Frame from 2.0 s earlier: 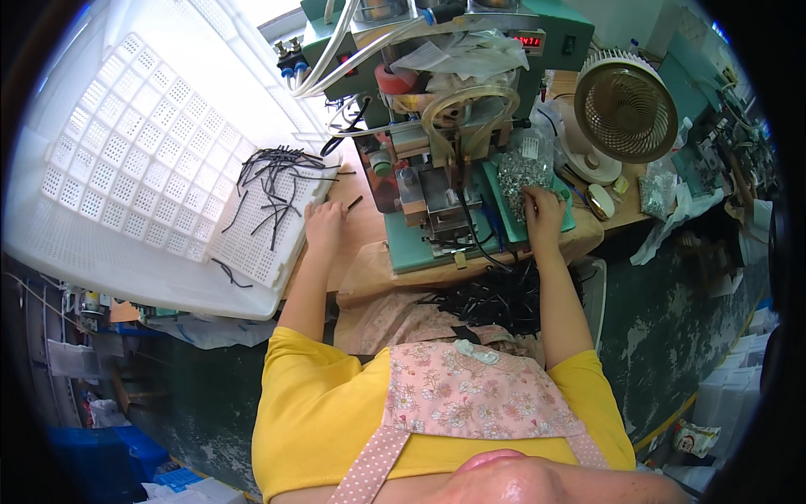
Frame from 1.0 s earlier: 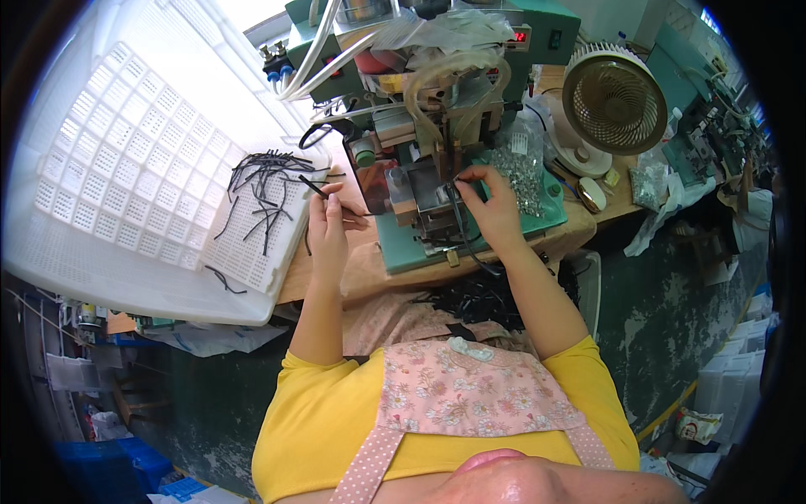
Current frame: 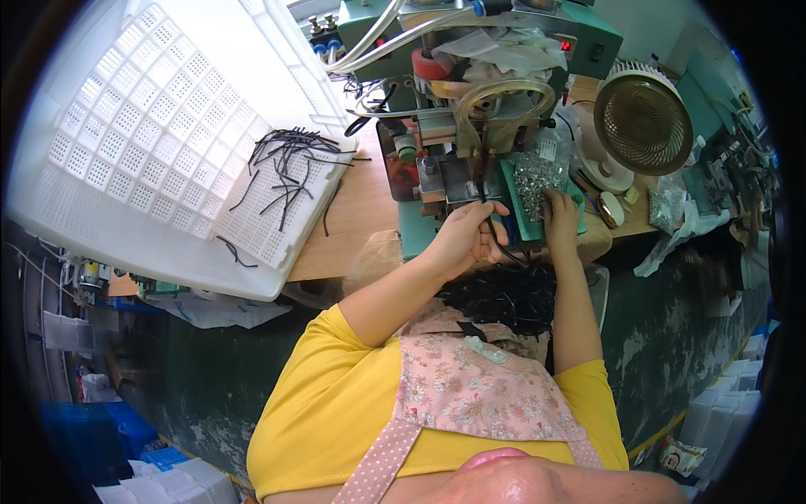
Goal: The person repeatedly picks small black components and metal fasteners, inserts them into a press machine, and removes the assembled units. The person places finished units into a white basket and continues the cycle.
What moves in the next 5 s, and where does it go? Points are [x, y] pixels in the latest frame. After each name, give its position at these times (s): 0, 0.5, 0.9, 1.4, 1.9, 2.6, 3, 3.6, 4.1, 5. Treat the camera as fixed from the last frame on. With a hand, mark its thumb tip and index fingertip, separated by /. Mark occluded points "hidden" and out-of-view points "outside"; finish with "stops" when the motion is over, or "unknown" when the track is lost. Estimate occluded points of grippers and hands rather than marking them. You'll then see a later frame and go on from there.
black cord: [329, 209] [329, 196] [350, 209] [336, 183] [390, 139] [441, 208] [492, 234] [503, 236] [503, 236] hidden
bunch of black cords: [295, 142] [295, 142] [295, 142] [295, 142] [295, 142] [295, 142] [295, 142] [295, 142] [304, 147] [357, 184]
small metal fastener: hidden hidden [539, 189] [502, 173] [479, 180] [478, 182] [474, 189] hidden hidden hidden
left hand: [486, 201]/[502, 213] [334, 201]/[330, 203] [347, 216]/[337, 212] [319, 178]/[331, 179] [400, 149]/[412, 139] [457, 207]/[469, 196] [490, 232]/[500, 221] [365, 151]/[363, 139] [307, 138]/[303, 132] [350, 165]/[349, 160]
right hand: [543, 203]/[545, 192] [542, 196]/[542, 185] [542, 195]/[542, 188] [507, 180]/[505, 170] [483, 183]/[492, 175] [483, 181]/[494, 175] [567, 200]/[571, 189] [553, 197]/[552, 191] [558, 206]/[561, 200] [499, 178]/[496, 169]

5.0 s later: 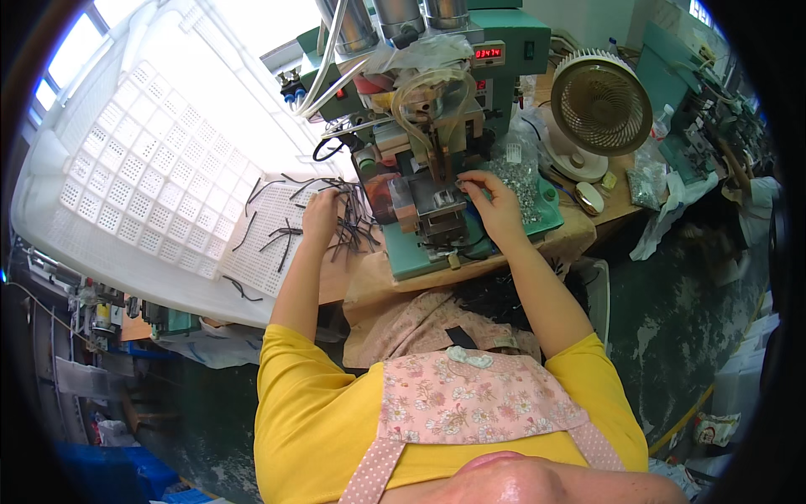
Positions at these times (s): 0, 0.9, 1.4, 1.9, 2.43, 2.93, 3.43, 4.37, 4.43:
bunch of black cords: [345, 214] [343, 216] [343, 216] [343, 216] [343, 216] [331, 211] stops
black cord: hidden [371, 176] [461, 232] [463, 236] [473, 233] [468, 232] [468, 232] hidden hidden
black cord: hidden hidden hidden hidden hidden hidden [342, 200] [463, 235] [463, 234]
small metal fastener: [457, 181] [444, 190] [441, 200] [441, 200] hidden hidden hidden hidden hidden
left hand: [336, 197]/[335, 193] [379, 170]/[388, 160] [453, 207]/[468, 212] [456, 208]/[474, 212] [457, 208]/[478, 214] [369, 207]/[363, 194] [351, 215]/[346, 210] [455, 209]/[474, 215] [456, 207]/[474, 212]
right hand: [465, 187]/[462, 179] [447, 192]/[457, 184] [541, 169]/[545, 161] [558, 191]/[557, 182] [529, 208]/[528, 193] [515, 194]/[514, 187] [512, 197]/[510, 190] [474, 187]/[480, 175] [496, 184]/[502, 172]

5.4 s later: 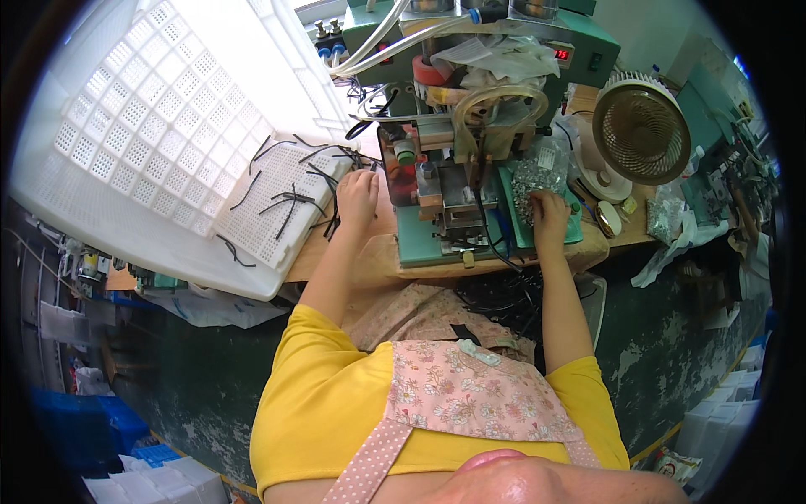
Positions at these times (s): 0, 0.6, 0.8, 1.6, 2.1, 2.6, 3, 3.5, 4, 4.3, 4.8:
bunch of black cords: [343, 192] [343, 192] [343, 192] [343, 192] [343, 192] [343, 192] [343, 192] [343, 192] [343, 192] [351, 187] [361, 186]
black cord: hidden [342, 165] [325, 176] [389, 136] [391, 138] [484, 238] [490, 241] [485, 232] stops
small metal fastener: hidden hidden [535, 195] [502, 176] [485, 182] [471, 194] [471, 194] hidden hidden hidden hidden
small metal fastener: hidden hidden hidden hidden hidden hidden hidden hidden hidden [536, 197] [480, 182]
left hand: [374, 179]/[370, 178] [341, 169]/[339, 172] [329, 183]/[326, 180] [395, 148]/[405, 141] [398, 148]/[407, 140] [477, 230]/[487, 215] [485, 232]/[494, 221] [401, 191]/[402, 182] [384, 184]/[386, 170] [378, 212]/[369, 205] [355, 179]/[360, 179]
right hand: [532, 201]/[533, 195] [537, 201]/[537, 193] [535, 200]/[537, 192] [500, 182]/[504, 173] [483, 190]/[490, 182] [499, 184]/[508, 177] [561, 213]/[566, 200] [540, 202]/[539, 193] [540, 202]/[540, 195] [536, 201]/[537, 195] [482, 187]/[488, 179]

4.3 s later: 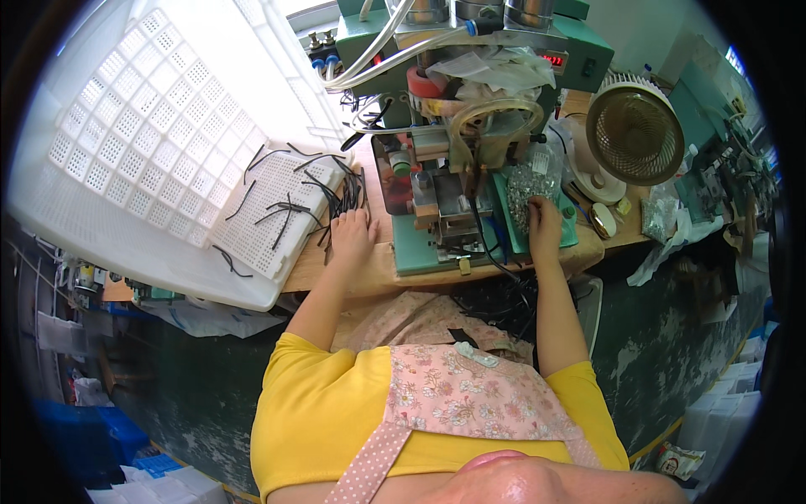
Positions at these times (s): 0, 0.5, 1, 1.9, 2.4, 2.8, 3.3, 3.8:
black cord: hidden [339, 184] [480, 245] [481, 238] [481, 238] [481, 238] hidden hidden
black cord: hidden hidden hidden hidden [347, 175] [337, 174] [484, 246] [485, 248]
small metal fastener: [530, 202] [475, 190] [465, 202] hidden hidden hidden hidden hidden
small metal fastener: hidden hidden hidden hidden [526, 200] [488, 187] [476, 191] [465, 203]
left hand: [373, 220]/[364, 214] [350, 188]/[355, 189] [482, 242]/[489, 229] [367, 178]/[358, 168] [347, 182]/[345, 182] [343, 182]/[329, 168] [479, 240]/[490, 229] [480, 241]/[492, 227]
right hand: [531, 205]/[532, 200] [477, 195]/[483, 186] [531, 192]/[538, 184] [525, 205]/[527, 199] [526, 204]/[528, 199] [493, 197]/[494, 186] [485, 193]/[495, 183] [532, 227]/[533, 219]

